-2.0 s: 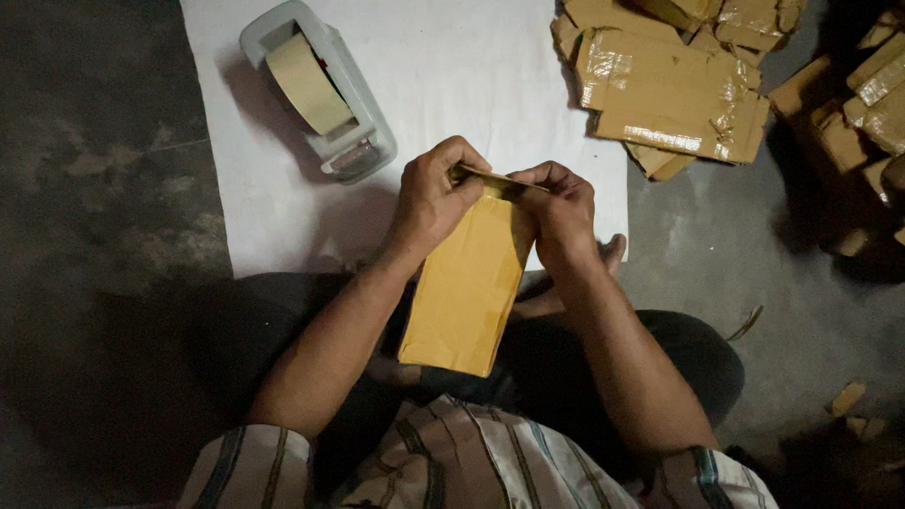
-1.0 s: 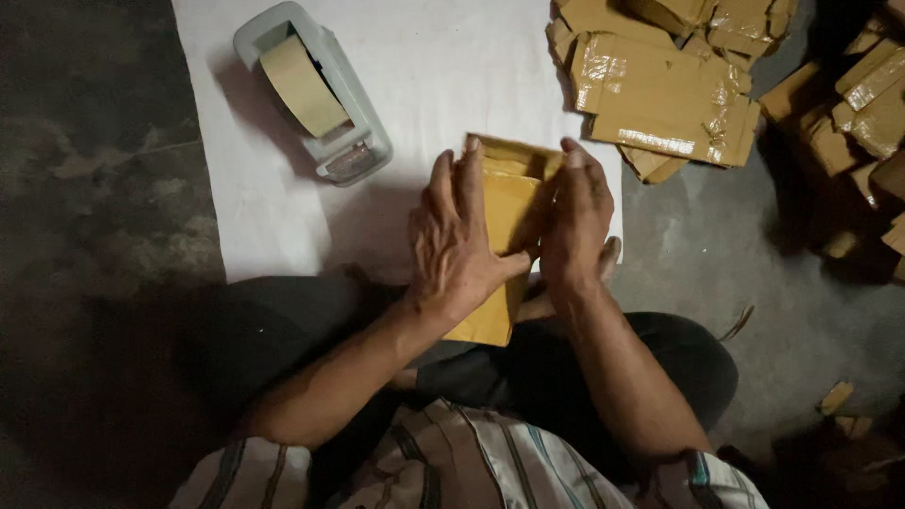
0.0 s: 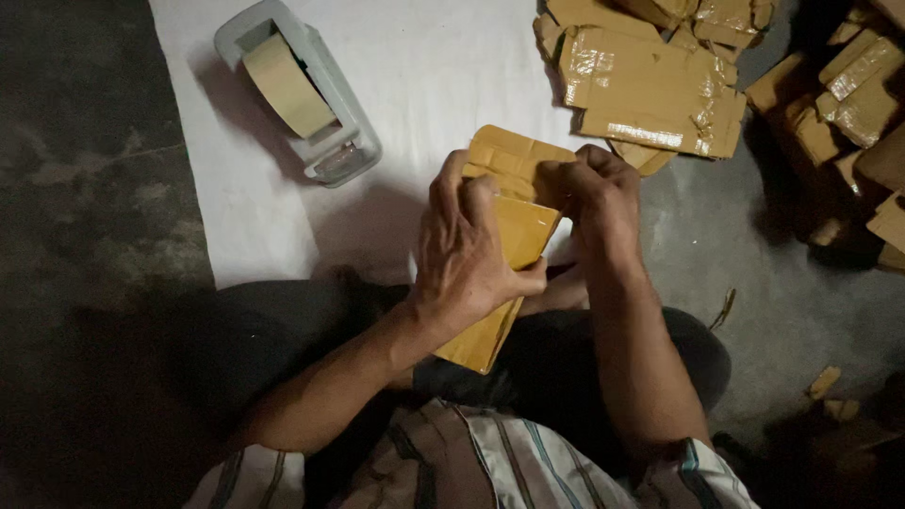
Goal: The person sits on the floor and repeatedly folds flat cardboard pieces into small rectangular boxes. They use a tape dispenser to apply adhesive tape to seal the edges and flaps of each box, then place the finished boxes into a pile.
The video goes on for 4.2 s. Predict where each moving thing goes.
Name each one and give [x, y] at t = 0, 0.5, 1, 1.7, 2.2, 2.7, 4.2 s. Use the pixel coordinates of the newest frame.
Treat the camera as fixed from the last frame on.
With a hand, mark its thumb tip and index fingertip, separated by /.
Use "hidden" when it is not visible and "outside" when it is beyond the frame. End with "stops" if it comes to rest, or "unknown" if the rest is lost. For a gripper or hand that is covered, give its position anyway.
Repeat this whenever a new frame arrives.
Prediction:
small brown cardboard box: [506, 240] [519, 232] [495, 211] [486, 196] [482, 184] [441, 216] [470, 179]
left hand: [538, 271]/[487, 177] [533, 283]/[517, 196] [511, 261]/[515, 180] [504, 255]/[496, 148] [498, 235]/[481, 129] [500, 241]/[529, 191] [502, 224]/[482, 131]
right hand: [562, 162]/[567, 173] [543, 199]/[544, 178] [543, 176]/[573, 149] [553, 179]/[560, 133] [548, 180]/[563, 152] [564, 157]/[502, 163] [521, 209]/[551, 138]

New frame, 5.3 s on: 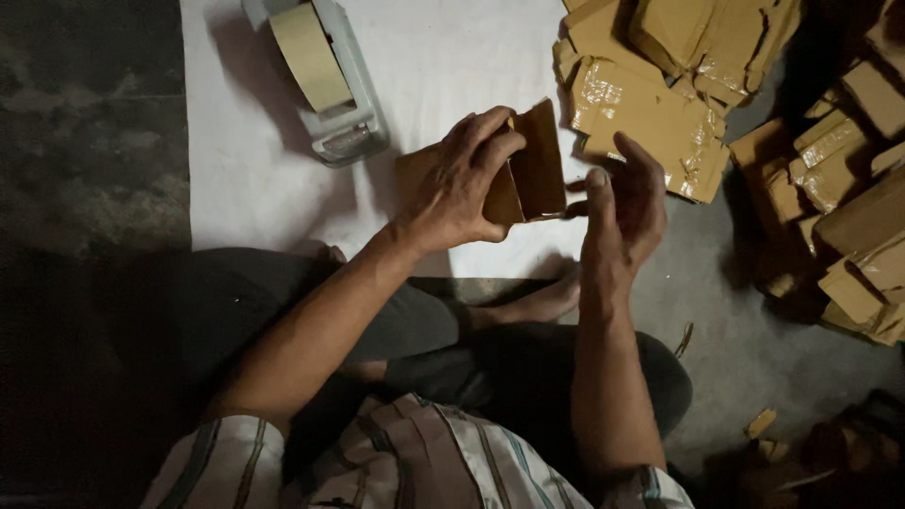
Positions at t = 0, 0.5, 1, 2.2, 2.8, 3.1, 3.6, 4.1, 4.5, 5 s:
small brown cardboard box: [488, 177] [497, 175] [504, 181] [472, 186] [469, 183] [463, 184] [460, 187] [451, 187] [448, 189] [439, 189]
left hand: [502, 232]/[518, 141] [499, 228]/[516, 141] [516, 230]/[522, 145] [524, 230]/[511, 136] [517, 228]/[506, 128] [520, 227]/[491, 109] [521, 226]/[512, 154] [510, 186]/[498, 146] [519, 208]/[499, 142] [517, 213]/[507, 130]
right hand: [599, 169]/[601, 152] [566, 220]/[562, 180] [535, 186]/[583, 148] [531, 199]/[531, 156] [528, 203]/[534, 159] [530, 206]/[532, 154] [525, 192]/[530, 137] [537, 188]/[519, 142] [522, 176]/[520, 139] [501, 184]/[511, 134]

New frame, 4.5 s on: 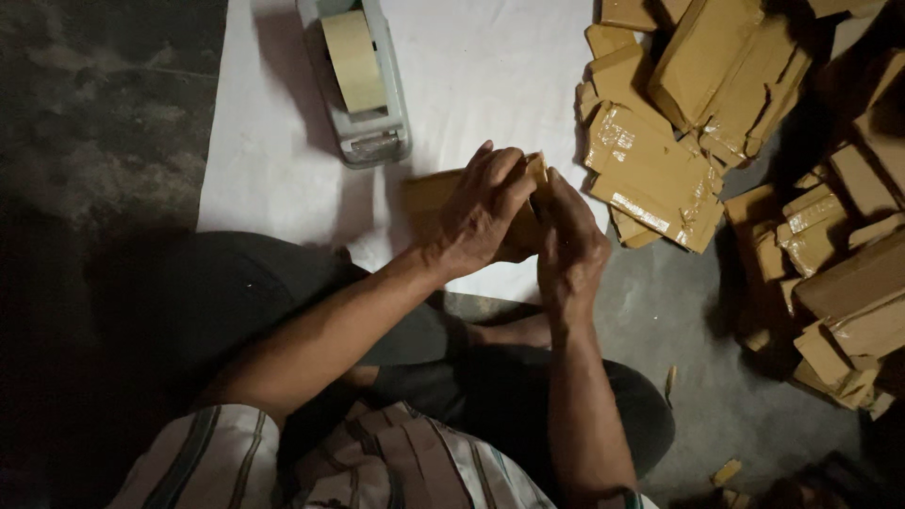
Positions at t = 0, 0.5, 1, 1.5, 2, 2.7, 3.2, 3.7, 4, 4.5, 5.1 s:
small brown cardboard box: [474, 208] [467, 206] [480, 187] [504, 264] [503, 268] [469, 188] [464, 180] [445, 222] [460, 223] [485, 210] [505, 224]
strip of clear tape: hidden hidden hidden hidden hidden hidden hidden [392, 113] [436, 134] [524, 177] [578, 203]
left hand: [536, 237]/[534, 172] [533, 240]/[544, 163] [544, 230]/[519, 145] [528, 209]/[531, 167] [520, 211]/[509, 181] [438, 135]/[410, 121] [445, 130]/[408, 117] [410, 130]/[429, 125] [442, 144]/[444, 143] [483, 179]/[480, 147] [494, 204]/[523, 158]
right hand: [548, 208]/[552, 173] [531, 212]/[545, 167] [539, 226]/[545, 192] [577, 201]/[569, 180] [555, 201]/[560, 179] [398, 79]/[409, 92] [396, 74]/[414, 92] [387, 111]/[408, 108] [414, 127]/[421, 126] [545, 167]/[544, 167] [557, 199]/[557, 187]

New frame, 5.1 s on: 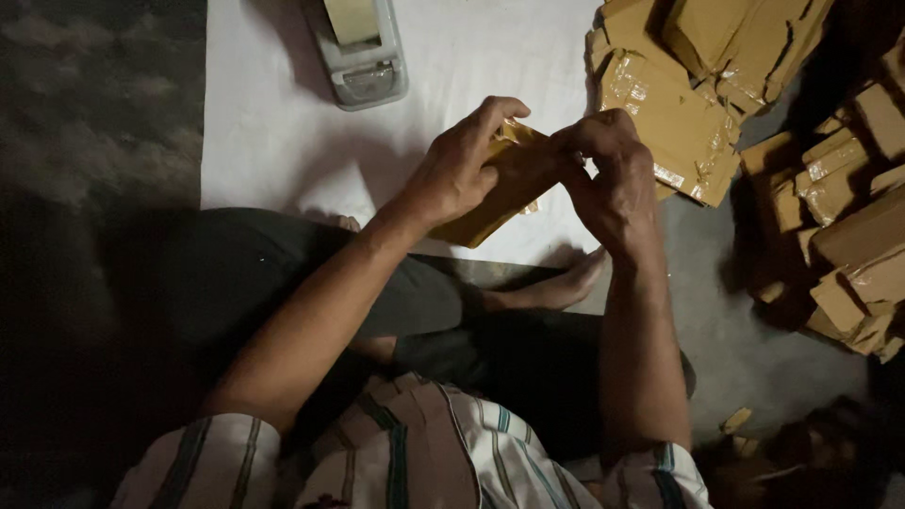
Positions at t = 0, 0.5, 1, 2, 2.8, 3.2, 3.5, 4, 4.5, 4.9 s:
small brown cardboard box: [502, 187] [488, 203] [504, 193] [492, 196] [493, 205] [493, 205] [489, 207] [489, 206] [484, 210] [481, 214]
strip of clear tape: [580, 160] hidden hidden hidden hidden hidden [559, 155] [557, 143] [536, 151] [524, 145]
left hand: [489, 166]/[519, 112] [491, 167]/[509, 141] [519, 167]/[508, 132] [488, 112]/[486, 114] [497, 124]/[507, 121] [495, 132]/[508, 127] [499, 159]/[509, 138] [503, 152]/[499, 141] [491, 163]/[506, 144] [488, 160]/[496, 142]
right hand: [557, 157]/[556, 143] [535, 157]/[556, 131] [678, 86]/[645, 106] [557, 153]/[567, 125] [565, 147]/[558, 156] [560, 149]/[556, 154] [586, 156]/[575, 142] [573, 155]/[572, 150] [544, 165]/[552, 157] [528, 148]/[543, 126]

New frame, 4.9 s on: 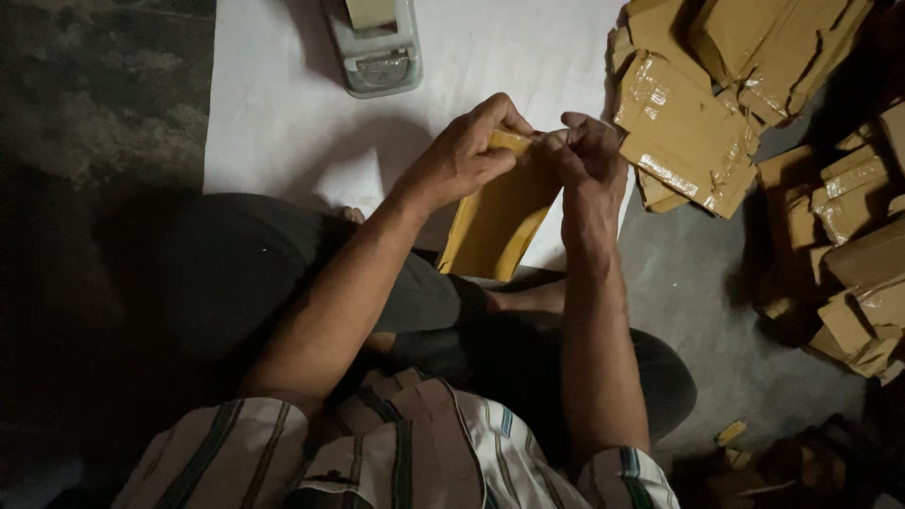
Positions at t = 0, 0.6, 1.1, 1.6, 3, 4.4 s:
small brown cardboard box: [501, 208] [510, 185] [544, 132] [558, 131] [554, 121] [530, 169]
left hand: [510, 152]/[519, 133] [503, 140]/[497, 108] [527, 165]/[541, 140] [534, 164]/[548, 136] [536, 130]/[563, 94] [517, 241]/[498, 102]
right hand: [554, 141]/[570, 118] [603, 151]/[603, 143] [609, 152]/[608, 147] [582, 144]/[610, 126] [550, 152]/[559, 143] [579, 141]/[589, 117]

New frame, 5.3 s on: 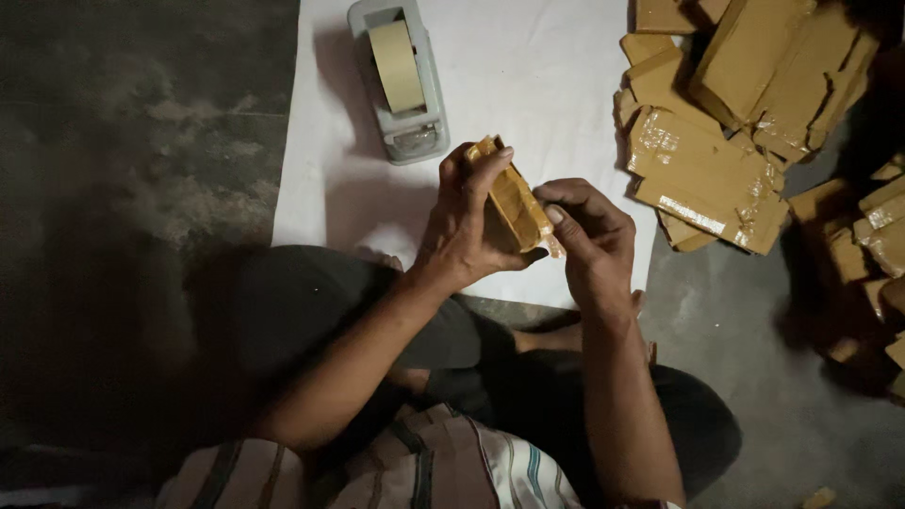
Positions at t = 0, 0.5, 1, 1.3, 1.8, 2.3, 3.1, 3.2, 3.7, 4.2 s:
small brown cardboard box: [506, 198] [508, 197] [511, 194] [511, 193] [513, 195] [512, 197] [506, 282] [504, 264] [457, 240] [455, 229]
left hand: [537, 261]/[504, 154] [545, 248]/[512, 162] [556, 235]/[503, 159] [558, 230]/[505, 151] [561, 231]/[524, 163] [553, 219]/[533, 173] [476, 229]/[471, 205] [469, 200]/[474, 206] [465, 183]/[426, 175] [461, 186]/[427, 155]
right hand: [551, 211]/[545, 192] [537, 225]/[542, 207] [527, 232]/[544, 207] [522, 221]/[539, 210] [540, 221]/[547, 214] [541, 221]/[551, 211] [471, 144]/[470, 143] [436, 138]/[443, 135] [405, 129]/[421, 129] [424, 132]/[437, 142]

